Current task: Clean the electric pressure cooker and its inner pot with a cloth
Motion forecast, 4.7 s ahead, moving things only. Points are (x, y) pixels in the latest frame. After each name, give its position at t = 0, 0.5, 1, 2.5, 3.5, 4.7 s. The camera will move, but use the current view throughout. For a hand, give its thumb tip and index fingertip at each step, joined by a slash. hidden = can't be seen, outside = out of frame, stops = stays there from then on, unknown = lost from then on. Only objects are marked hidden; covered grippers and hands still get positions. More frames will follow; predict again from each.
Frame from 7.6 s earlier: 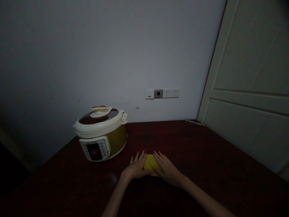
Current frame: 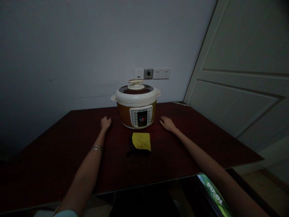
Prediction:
left hand: (110, 118)/(109, 118) (109, 119)/(109, 118) (104, 108)/(106, 107) (110, 97)/(114, 104) stops
right hand: (160, 121)/(160, 118) (160, 121)/(160, 118) (167, 104)/(166, 100) (127, 81)/(130, 82) stops

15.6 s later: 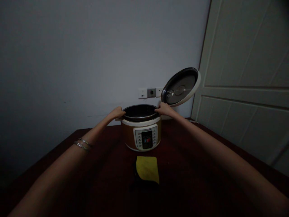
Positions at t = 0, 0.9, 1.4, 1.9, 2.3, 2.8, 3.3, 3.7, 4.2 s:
orange inner pot with dark lining: (140, 113) (140, 112) (138, 105) (114, 93) (76, 110) (68, 148) (71, 158) (71, 160) (70, 161)
left hand: (124, 114)/(123, 116) (124, 109)/(123, 112) (120, 95)/(119, 98) (91, 82)/(91, 85) (39, 100)/(45, 102) (26, 148)/(33, 145) (31, 160)/(39, 156) (33, 162)/(40, 159) (31, 165)/(38, 160)
right hand: (155, 111)/(159, 111) (156, 106)/(158, 108) (154, 90)/(157, 92) (129, 75)/(131, 77) (88, 91)/(87, 93) (81, 136)/(80, 134) (85, 147)/(85, 144) (86, 150)/(86, 146) (85, 153)/(85, 148)

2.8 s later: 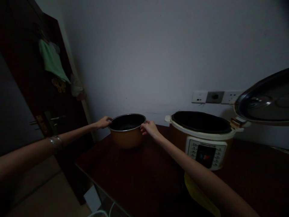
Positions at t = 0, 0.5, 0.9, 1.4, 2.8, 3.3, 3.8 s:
yellow and black cloth: (197, 194) (197, 194) (197, 194) (197, 194) (199, 183) (201, 174) (203, 164)
orange inner pot with dark lining: (128, 131) (128, 138) (127, 140) (127, 140) (120, 138) stops
left hand: (113, 123)/(114, 122) (113, 131)/(115, 130) (113, 133)/(115, 132) (113, 134)/(115, 133) (170, 104)/(171, 104) (171, 112)/(173, 114) (170, 113)/(173, 115)
right hand: (142, 126)/(141, 124) (142, 135)/(142, 133) (142, 138)/(142, 135) (141, 140)/(141, 136) (196, 194)/(186, 177) unknown

